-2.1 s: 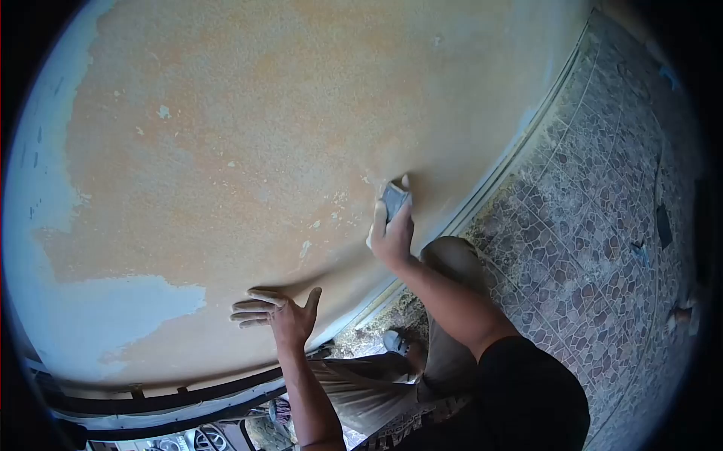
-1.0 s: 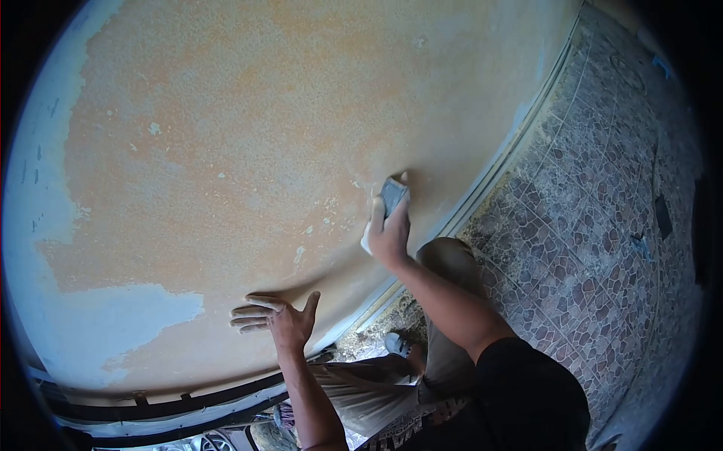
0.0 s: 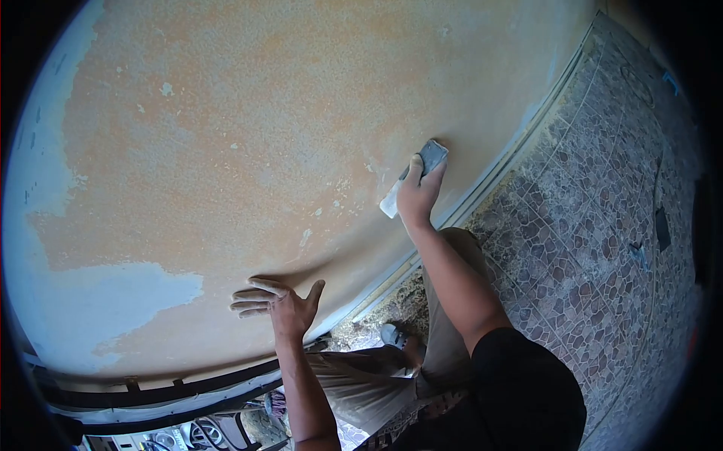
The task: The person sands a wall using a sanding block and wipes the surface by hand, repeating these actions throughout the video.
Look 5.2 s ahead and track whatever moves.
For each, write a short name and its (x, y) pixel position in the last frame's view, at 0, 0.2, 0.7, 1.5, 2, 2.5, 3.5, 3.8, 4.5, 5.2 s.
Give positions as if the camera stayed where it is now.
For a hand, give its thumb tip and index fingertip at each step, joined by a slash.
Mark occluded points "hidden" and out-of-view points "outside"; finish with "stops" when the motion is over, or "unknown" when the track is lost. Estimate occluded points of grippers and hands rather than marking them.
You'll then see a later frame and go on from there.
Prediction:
grey and white sanding block: (415, 175) (386, 216) (415, 182) (417, 186) (393, 210) (375, 231) (382, 231) (383, 223) (404, 174) (393, 176)
left hand: (326, 286)/(250, 285) (324, 283)/(245, 282) (325, 285)/(248, 283) (330, 280)/(257, 280) (332, 280)/(259, 274) (333, 266)/(272, 268) (316, 245)/(329, 218) (321, 244)/(335, 217) (297, 247)/(300, 224) (311, 252)/(297, 224)
right hand: (408, 166)/(425, 159) (382, 205)/(400, 194) (415, 164)/(432, 159) (410, 177)/(425, 171) (394, 192)/(415, 184) (378, 210)/(399, 199) (376, 222)/(403, 203) (373, 217)/(398, 198) (394, 165)/(424, 146) (378, 176)/(410, 148)

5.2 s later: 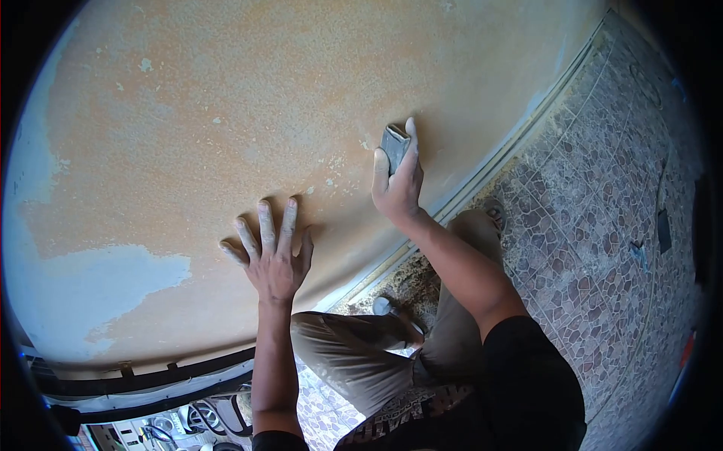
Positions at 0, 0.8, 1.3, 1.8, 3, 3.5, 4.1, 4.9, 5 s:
grey and white sanding block: (392, 154) (371, 159) (379, 186) (381, 198) (418, 159) (386, 196) (405, 168) (410, 166) (384, 196)
left hand: (305, 231)/(290, 202) (333, 249)/(269, 225) (345, 252)/(282, 223) (305, 254)/(224, 246) (317, 259)/(246, 236) (320, 253)/(247, 233) (323, 255)/(254, 232) stops
right hand: (377, 154)/(411, 125) (363, 159)/(393, 124) (365, 182)/(387, 150) (378, 182)/(396, 172) (416, 148)/(427, 146) (383, 181)/(406, 171) (401, 154)/(419, 146) (407, 151)/(432, 144) (377, 187)/(398, 174)

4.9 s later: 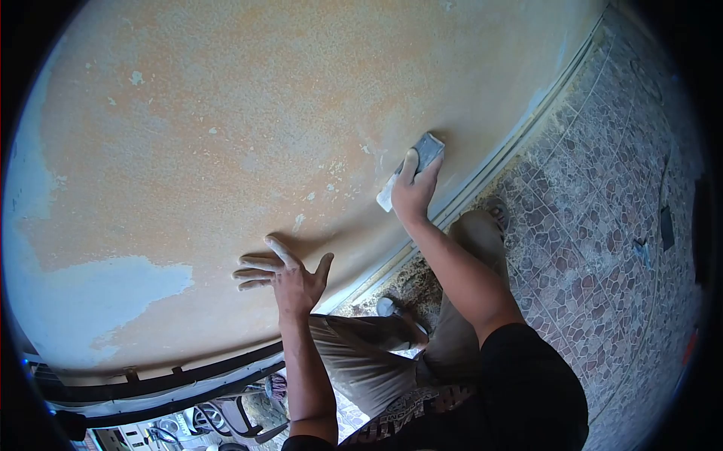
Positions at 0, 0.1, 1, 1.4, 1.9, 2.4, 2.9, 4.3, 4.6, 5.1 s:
grey and white sanding block: (412, 168) (386, 199) (390, 147) (388, 157) (376, 212) (396, 183) (386, 203) (394, 194) (414, 169) (380, 209)
right hand: (409, 152)/(434, 145) (379, 190)/(400, 176) (371, 149)/(409, 117) (372, 161)/(407, 130) (372, 200)/(398, 181) (388, 174)/(410, 163) (384, 187)/(406, 175) (400, 175)/(407, 172) (412, 156)/(426, 152) (378, 193)/(400, 181)

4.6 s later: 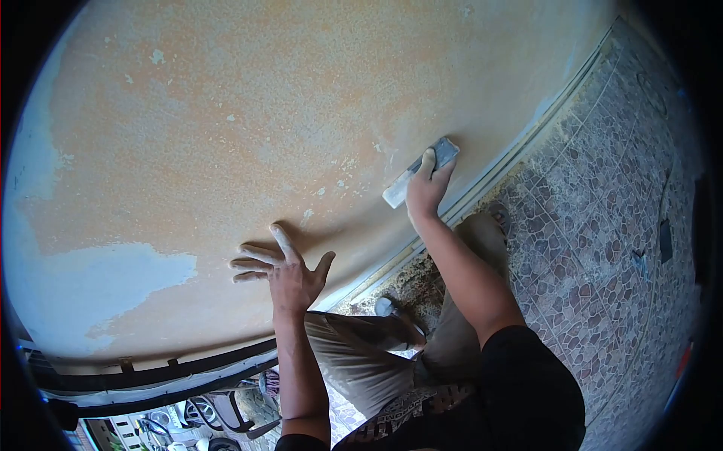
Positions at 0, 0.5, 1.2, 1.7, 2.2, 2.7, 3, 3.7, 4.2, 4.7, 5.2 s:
grey and white sanding block: (421, 170) (386, 208) (389, 205) (402, 190) (418, 175) (388, 203) (391, 204) (397, 205) (401, 309) (400, 305) (384, 307)
right hand: (421, 157)/(435, 154) (385, 192)/(407, 181) (387, 191)/(409, 180) (400, 175)/(417, 167) (424, 156)/(439, 153) (392, 184)/(417, 173) (395, 187)/(414, 181) (397, 185)/(412, 176) (389, 307)/(394, 266) (384, 309)/(387, 275) (382, 318)/(378, 291)

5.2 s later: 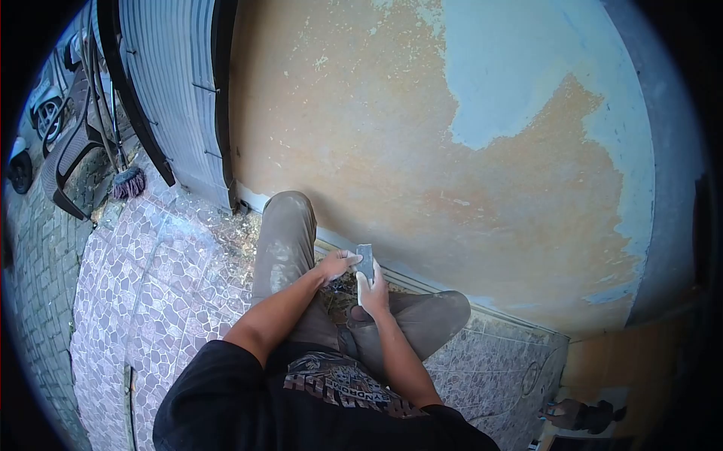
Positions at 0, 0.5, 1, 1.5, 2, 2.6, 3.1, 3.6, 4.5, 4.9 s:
grey and white sanding block: (365, 271) (361, 267) (382, 263) (386, 258) (384, 257) (381, 259) stops
left hand: (361, 257)/(359, 265) (357, 262)/(353, 264) (369, 269)/(357, 252) (405, 190)/(392, 144) (443, 188)/(449, 141) (443, 196)/(457, 151) (438, 193)/(448, 146) (438, 196)/(453, 153) unknown
right hand: (358, 274)/(372, 258) (356, 272)/(367, 257) (375, 264)/(392, 254) (381, 259)/(393, 253) (379, 258)/(389, 252) (377, 259)/(388, 253) stops

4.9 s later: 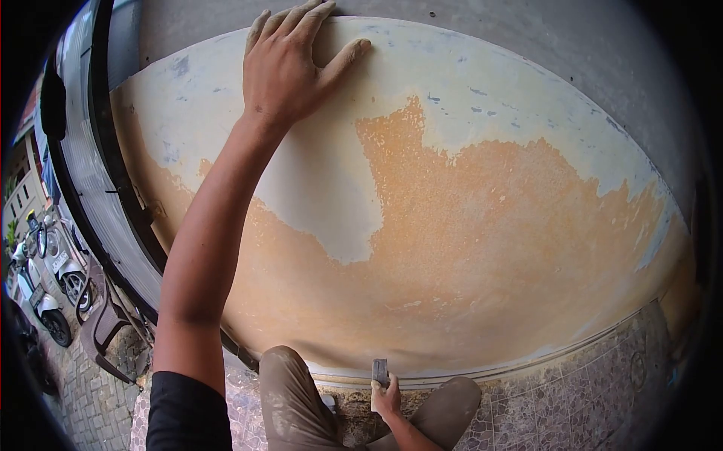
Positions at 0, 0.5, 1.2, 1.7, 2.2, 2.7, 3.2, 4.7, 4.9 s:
left hand: (360, 45)/(321, 3) (397, 102)/(318, 11) (367, 53)/(320, 11) (364, 50)/(321, 15) (348, 40)/(322, 15) (358, 49)/(325, 15) (362, 51)/(333, 11) (367, 57)/(336, 13) (363, 57)/(334, 12)

